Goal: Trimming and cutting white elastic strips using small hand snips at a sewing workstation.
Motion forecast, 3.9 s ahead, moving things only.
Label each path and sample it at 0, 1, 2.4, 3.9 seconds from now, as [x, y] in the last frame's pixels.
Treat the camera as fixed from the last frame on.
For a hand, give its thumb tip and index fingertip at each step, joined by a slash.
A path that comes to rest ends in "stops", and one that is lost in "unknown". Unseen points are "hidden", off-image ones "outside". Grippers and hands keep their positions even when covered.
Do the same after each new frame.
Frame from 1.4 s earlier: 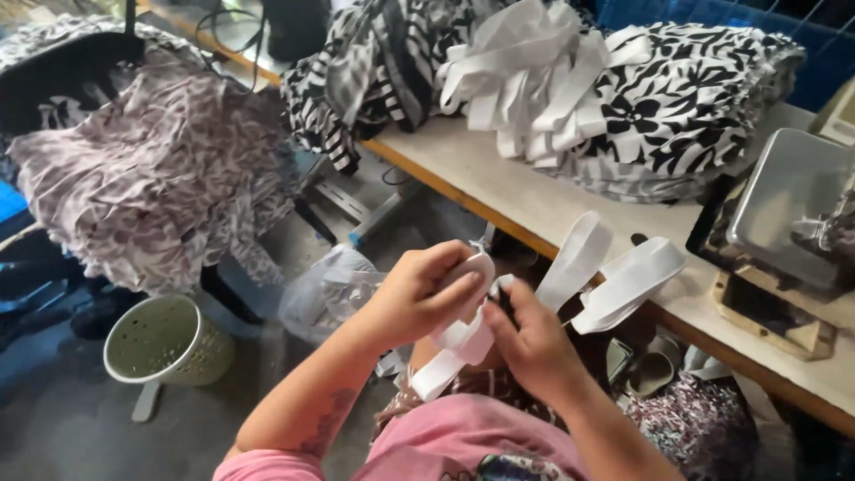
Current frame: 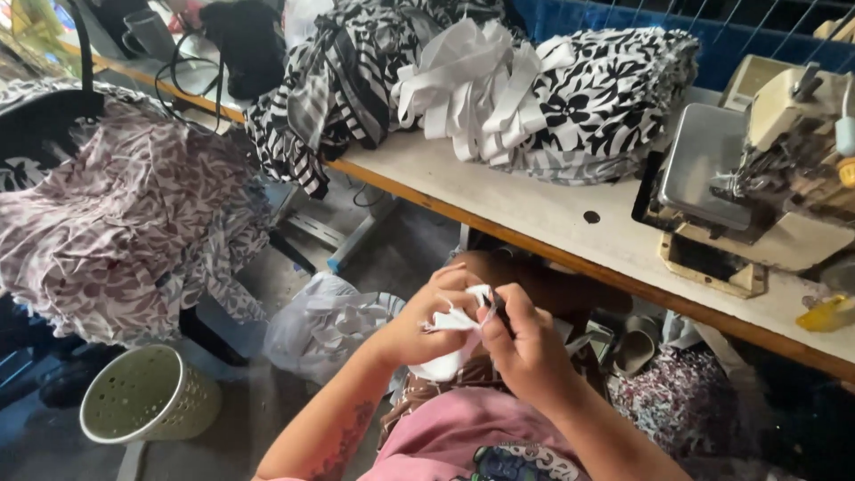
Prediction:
bunch of white elastic strips: [452, 334] [428, 324] [445, 344] [434, 325]
green-handled thread snips: [502, 315] [470, 312] [467, 314] [479, 297]
left hand: [462, 334]/[476, 325] [423, 313]/[439, 306] [460, 342]/[455, 302] [426, 295]/[437, 294]
right hand: [487, 315]/[491, 320] [454, 320]/[461, 324] [458, 318]/[463, 311] [468, 298]/[477, 297]

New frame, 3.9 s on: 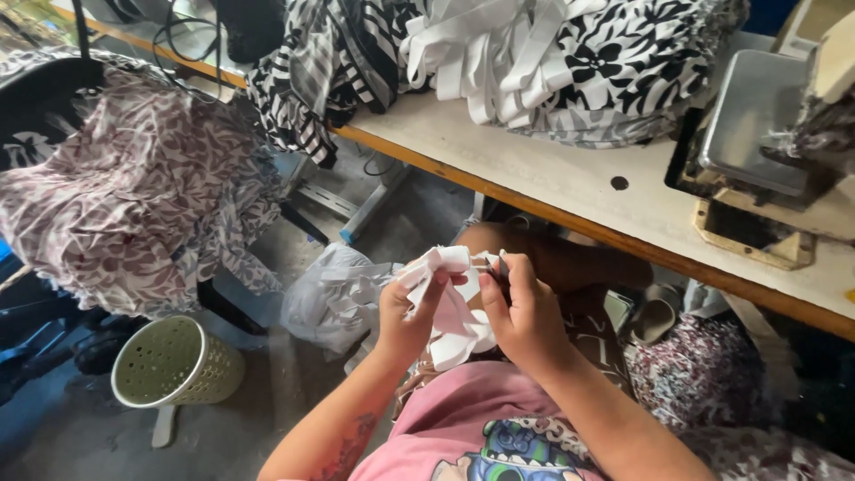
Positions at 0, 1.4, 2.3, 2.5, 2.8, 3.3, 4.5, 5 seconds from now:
bunch of white elastic strips: [450, 305] [458, 320] [438, 309] [435, 314] [441, 323] [458, 325] [379, 201] [520, 17]
green-handled thread snips: [498, 275] [504, 260] [537, 294] [506, 300] [495, 307] [508, 291] [661, 376] outside
left hand: [442, 274]/[453, 272] [479, 303]/[478, 286] [444, 293]/[428, 283] [438, 294]/[423, 283] [447, 309]/[434, 300] [479, 304]/[479, 298] [401, 131]/[400, 119] outside
right hand: [487, 277]/[496, 275] [490, 264]/[500, 260] [521, 274]/[510, 276] [492, 304]/[489, 303] [472, 306]/[479, 308] [493, 290]/[502, 298] [676, 336]/[635, 332] outside

